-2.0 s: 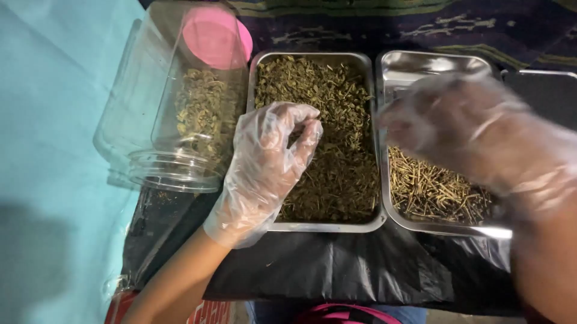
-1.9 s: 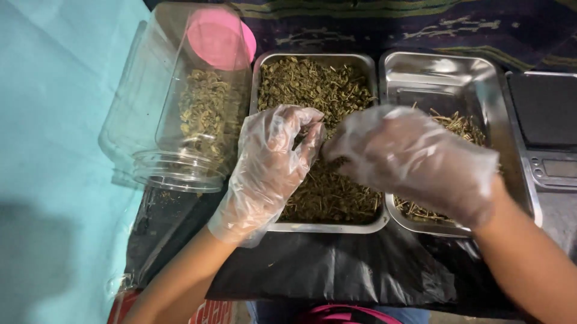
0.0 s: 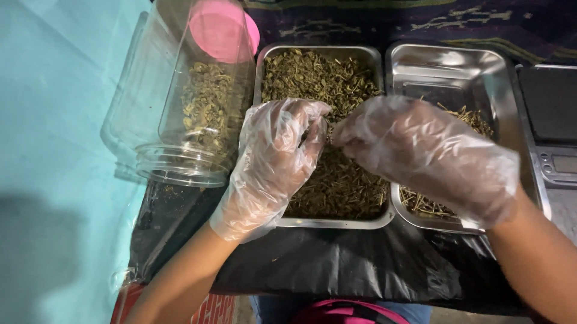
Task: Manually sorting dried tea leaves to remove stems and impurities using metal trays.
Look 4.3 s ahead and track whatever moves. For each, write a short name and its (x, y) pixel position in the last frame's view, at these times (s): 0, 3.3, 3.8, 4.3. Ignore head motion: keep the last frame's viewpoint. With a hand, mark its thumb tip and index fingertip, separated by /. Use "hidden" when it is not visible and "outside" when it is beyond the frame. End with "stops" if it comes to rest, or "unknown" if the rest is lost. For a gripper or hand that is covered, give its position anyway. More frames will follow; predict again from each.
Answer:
left hand: (310, 118)/(324, 111) (347, 154)/(350, 142) (302, 122)/(349, 139) (342, 159)/(339, 175)
right hand: (393, 125)/(372, 95) (395, 164)/(379, 154) (391, 165)/(380, 153) (441, 142)/(429, 143)

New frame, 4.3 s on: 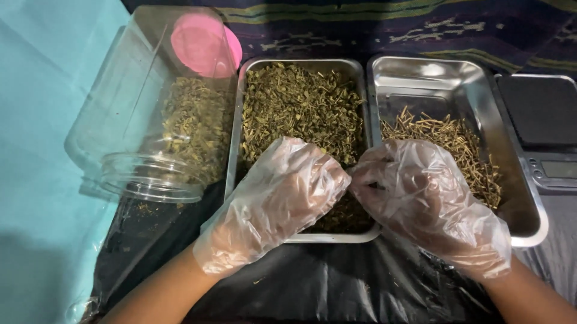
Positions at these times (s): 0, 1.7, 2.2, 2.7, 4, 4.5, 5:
left hand: (325, 171)/(323, 187) (282, 149)/(290, 127) (242, 132)/(289, 123) (250, 138)/(313, 137) (254, 113)/(301, 123) (262, 128)/(297, 125) (257, 132)/(300, 132)
right hand: (425, 149)/(414, 152) (467, 138)/(447, 138) (393, 150)/(327, 180) (350, 177)/(342, 165) (360, 132)/(325, 138) (344, 141)/(320, 179) (363, 132)/(305, 176)

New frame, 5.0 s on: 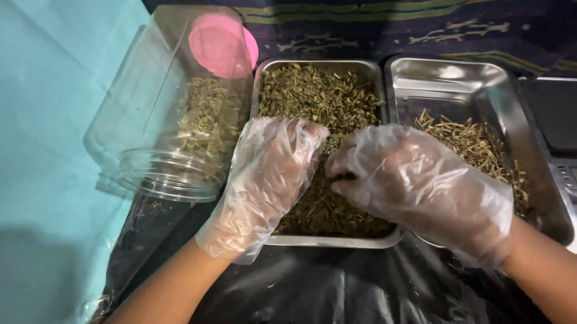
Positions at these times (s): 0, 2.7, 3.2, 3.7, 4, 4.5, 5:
small dried tea leaf piece: hidden hidden hidden (353, 155) (353, 149) (351, 146) (336, 189)
left hand: (275, 132)/(319, 133) (356, 156)/(353, 149) (340, 158)/(340, 151) (348, 160)/(349, 155) (346, 156)/(350, 150) (355, 157)/(349, 150) (328, 195)/(326, 187)
right hand: (384, 134)/(321, 178) (439, 121)/(386, 142) (399, 154)/(361, 168) (361, 160)/(359, 157) (373, 146)/(360, 148) (385, 132)/(356, 139) (516, 76)/(409, 84)

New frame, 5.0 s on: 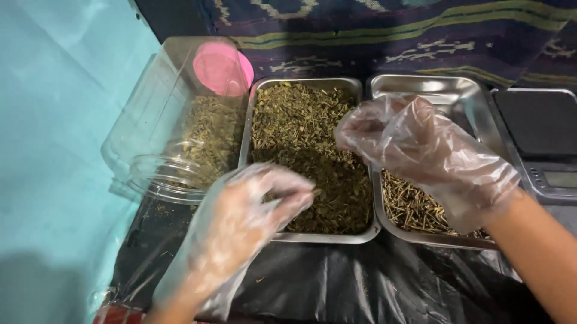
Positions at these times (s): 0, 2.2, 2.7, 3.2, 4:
left hand: (308, 197)/(309, 190) (331, 171)/(326, 162) (312, 169)/(313, 154) (299, 159)/(300, 166) (302, 154)/(306, 163)
right hand: (467, 90)/(384, 98) (362, 145)/(360, 145) (398, 158)/(393, 156) (462, 92)/(382, 134) (466, 85)/(372, 143)

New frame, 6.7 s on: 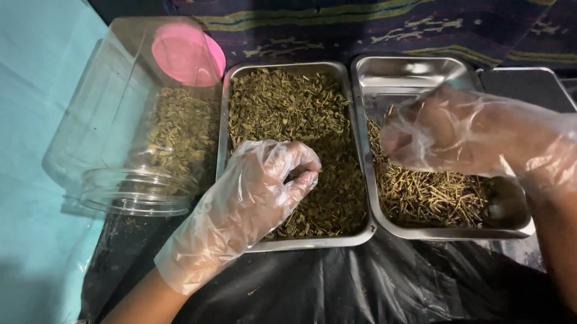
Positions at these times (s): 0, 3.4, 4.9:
left hand: (309, 175)/(311, 169) (159, 194)/(145, 197) (316, 168)/(319, 161)
right hand: (414, 119)/(392, 128) (359, 155)/(345, 157) (401, 145)/(387, 143)

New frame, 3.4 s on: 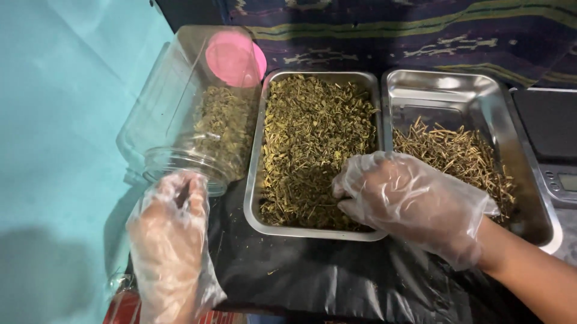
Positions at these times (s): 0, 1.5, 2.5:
left hand: (196, 181)/(184, 182) (337, 170)/(340, 164) (314, 137)/(294, 133)
right hand: (379, 163)/(364, 163) (420, 157)/(407, 155) (348, 193)/(335, 158)

